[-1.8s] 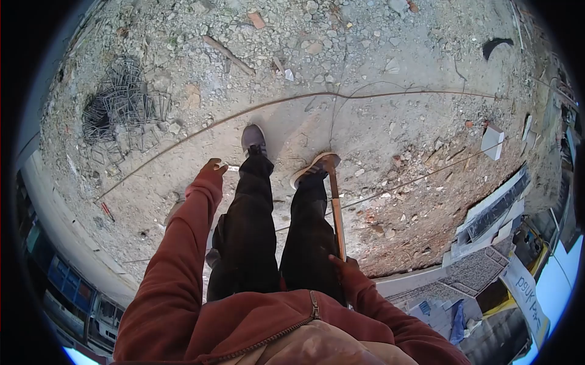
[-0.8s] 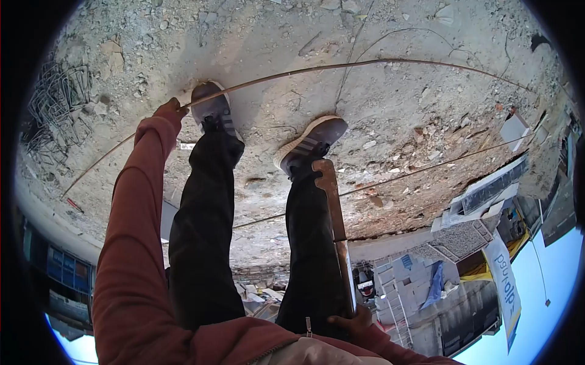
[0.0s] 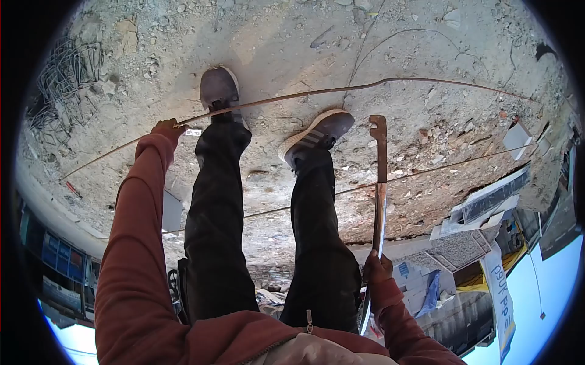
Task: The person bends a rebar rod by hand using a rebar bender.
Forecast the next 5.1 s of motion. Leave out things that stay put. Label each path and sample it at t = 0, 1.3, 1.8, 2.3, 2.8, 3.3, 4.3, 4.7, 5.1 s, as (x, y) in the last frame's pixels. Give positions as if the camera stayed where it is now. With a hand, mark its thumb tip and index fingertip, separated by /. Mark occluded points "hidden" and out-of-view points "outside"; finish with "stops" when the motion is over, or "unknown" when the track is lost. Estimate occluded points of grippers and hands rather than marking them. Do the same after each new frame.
long rusty rebar rod: (292, 96) (339, 241) (350, 232) (284, 184) (271, 152) (304, 169) (281, 166) (255, 172) (288, 141)
rusty notched rebar bending key: (381, 151) (490, 283) hidden (471, 354) (470, 258) (525, 310) (520, 278) (485, 240) (513, 229)
shiny steel pipe: (377, 251) (458, 295) (452, 342) (428, 346) (421, 318) (444, 323) (460, 310) (449, 298) (445, 292)
left hand: (185, 128)/(175, 129) (169, 278)/(160, 287) (148, 297)/(135, 272) (143, 265)/(138, 261) (132, 258)/(129, 256) (121, 267)/(120, 262) (121, 276)/(118, 268) (123, 282)/(124, 277) (122, 241)/(118, 244)
right hand: (372, 251)/(369, 262) (451, 315)/(452, 313) (451, 363)/outside (429, 358)/(414, 359) (422, 331)/(407, 332) (443, 343)/(427, 343) (462, 324)/(446, 331) (453, 312)/(437, 318) (433, 312)/(432, 316)

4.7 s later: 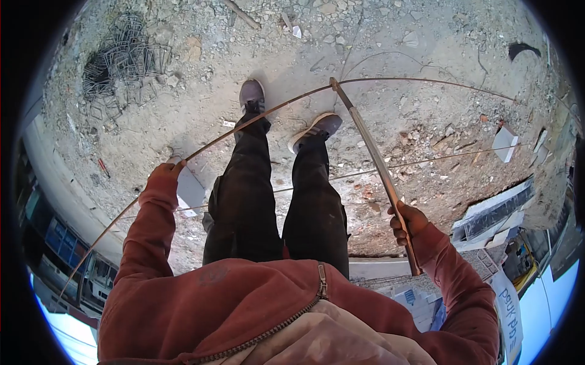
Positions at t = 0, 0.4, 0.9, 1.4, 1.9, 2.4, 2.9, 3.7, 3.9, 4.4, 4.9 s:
long rusty rebar rod: (274, 109) (289, 104) (292, 75) stops
rusty notched rebar bending key: (343, 95) (372, 99) (349, 92) (349, 92) (327, 99) (328, 97) (319, 95) (278, 122) (267, 127) (271, 129) (279, 125)
shiny steel pipe: (390, 189) (397, 202) (377, 179) (305, 173) (292, 153) (292, 150) (287, 147) (272, 135) (315, 184) (327, 208) (319, 200)
left hand: (181, 163)/(177, 171) (198, 134)/(188, 142) (233, 148)/(226, 133) (299, 148)/(299, 154) (293, 146)/(293, 151) (292, 142)/(295, 147) (294, 146)/(295, 148) (260, 125)/(272, 129) (238, 122)/(256, 118) (243, 119)/(252, 118) (265, 119)/(271, 122)
right hand: (398, 201)/(390, 214) (391, 219)/(394, 230) (370, 226)/(377, 232) (333, 160)/(337, 164) (331, 109)/(337, 106) (330, 108)/(338, 104) (325, 105)/(326, 99) (300, 164)/(301, 157) (339, 217)/(341, 207) (355, 240)/(358, 230) (347, 231)/(350, 218)

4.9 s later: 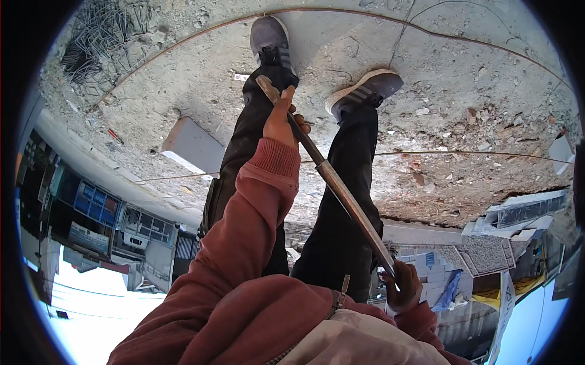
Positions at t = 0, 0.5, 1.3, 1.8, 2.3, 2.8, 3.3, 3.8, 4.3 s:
rusty notched rebar bending key: (298, 130) (306, 127) (322, 84) (325, 66) (339, 46) (328, 29) (307, 31) (325, 113) (359, 139)
shiny steel pipe: (362, 221) (363, 210) (373, 197) (363, 161) (381, 104) (335, 49) (354, 68) (351, 140) (350, 159)
left hand: (279, 91)/(294, 90) (305, 100)/(316, 95) (331, 119)/(310, 101) (320, 114)/(308, 102) (319, 97)/(306, 85) (311, 63)/(303, 62) outside/(300, 6) (286, 6)/(279, 81) (337, 39)/(304, 86)
right hand: (389, 277)/(399, 262) (383, 266)/(392, 255) (378, 228)/(370, 238) (358, 107)/(351, 119) (379, 108)/(387, 117) (329, 54)/(338, 61) (338, 77)/(355, 73) (328, 156)/(347, 160) (326, 172)/(343, 173)

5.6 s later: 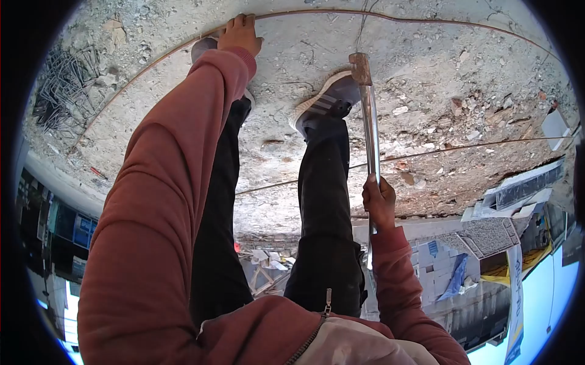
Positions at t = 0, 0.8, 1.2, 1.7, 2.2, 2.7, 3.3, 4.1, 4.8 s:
long rusty rebar rod: (302, 11) (370, 14) (433, 39) (409, 157) (410, 179) (409, 162) (271, 169) (345, 196) (383, 179)
rusty notched rebar bending key: (361, 69) (533, 151) hidden (550, 212) (553, 257) hidden hidden hidden hidden
shiny steel pipe: (374, 169) (471, 268) (532, 301) (501, 305) (471, 349) outside outside (443, 353) outside
left hand: (263, 35)/(254, 15) (192, 56)/(194, 55) (170, 149)/(176, 142) (252, 226)/(234, 206) (217, 265)/(208, 232) (194, 268)/(182, 230) (177, 282)/(169, 283) (159, 306)/(153, 285) (110, 295)/(116, 288)
right hand: (370, 176)/(368, 192) (466, 276)/(450, 282) (516, 321)/(499, 324) (494, 319)/(484, 321) outside outside outside outside outside

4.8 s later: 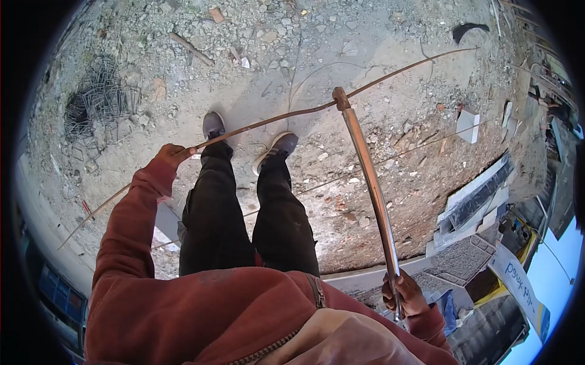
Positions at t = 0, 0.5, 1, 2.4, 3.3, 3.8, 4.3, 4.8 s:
long rusty rebar rod: (274, 120) (268, 126) (246, 123) (253, 137) (213, 64) (212, 55) (197, 63) (197, 63)
rusty notched rebar bending key: (341, 99) (344, 97) (317, 100) (281, 14) (281, 14) (281, 14) (267, 16) (196, 71)
shiny steel pipe: (380, 210) (383, 207) (358, 185) (363, 177) (313, 29) outside outside (255, 40)
left hand: (192, 150)/(181, 164) (206, 161)/(190, 178) (208, 176)/(200, 188) (215, 162)/(203, 171) (194, 113)/(191, 124) (203, 106)/(194, 114) (217, 96)/(206, 88) (191, 80)/(197, 79)
right hand: (402, 276)/(386, 281) (403, 291)/(385, 297) (377, 267)/(371, 277) (370, 264)/(358, 274) (285, 90)/(286, 96) (275, 17)/(278, 19) (262, 20)/(265, 21) (277, 65)/(288, 66)

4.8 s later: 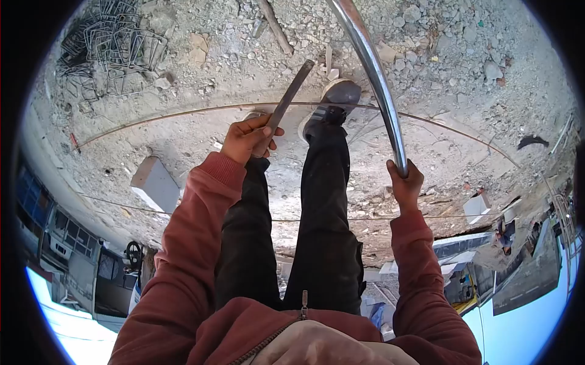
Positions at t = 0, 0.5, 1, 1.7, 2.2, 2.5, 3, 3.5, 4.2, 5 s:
long rusty rebar rod: (306, 103) (306, 103) (306, 103) (306, 103) (306, 103) (325, 115) (325, 227) (336, 265) (355, 322) (364, 322)
rusty notched rebar bending key: (282, 108) (220, 144) (235, 194) (237, 181) (281, 183) (269, 185) (427, 284) (413, 274) (419, 299) (412, 304)
shiny steel pipe: (382, 91) (394, 146) (397, 173) (349, 190) (364, 187) (350, 205) (373, 315) (371, 319) (373, 339) (361, 343)
left hand: (269, 128)/(276, 116) (185, 169)/(206, 152) (199, 202)/(220, 193) (225, 125)/(259, 126) (292, 121)/(297, 115) (281, 117)/(274, 116) (262, 229)/(250, 234) (268, 274)/(249, 274) (285, 341)/(262, 335) (282, 343)/(264, 341)
right hand: (390, 163)/(400, 175) (443, 185)/(450, 184) (455, 172)/(459, 169) (395, 200)/(400, 196) (376, 193)/(383, 189) (356, 211)/(364, 207) (347, 320)/(348, 323) (368, 324)/(358, 326) (367, 352)/(359, 347) (348, 364)/(339, 364)

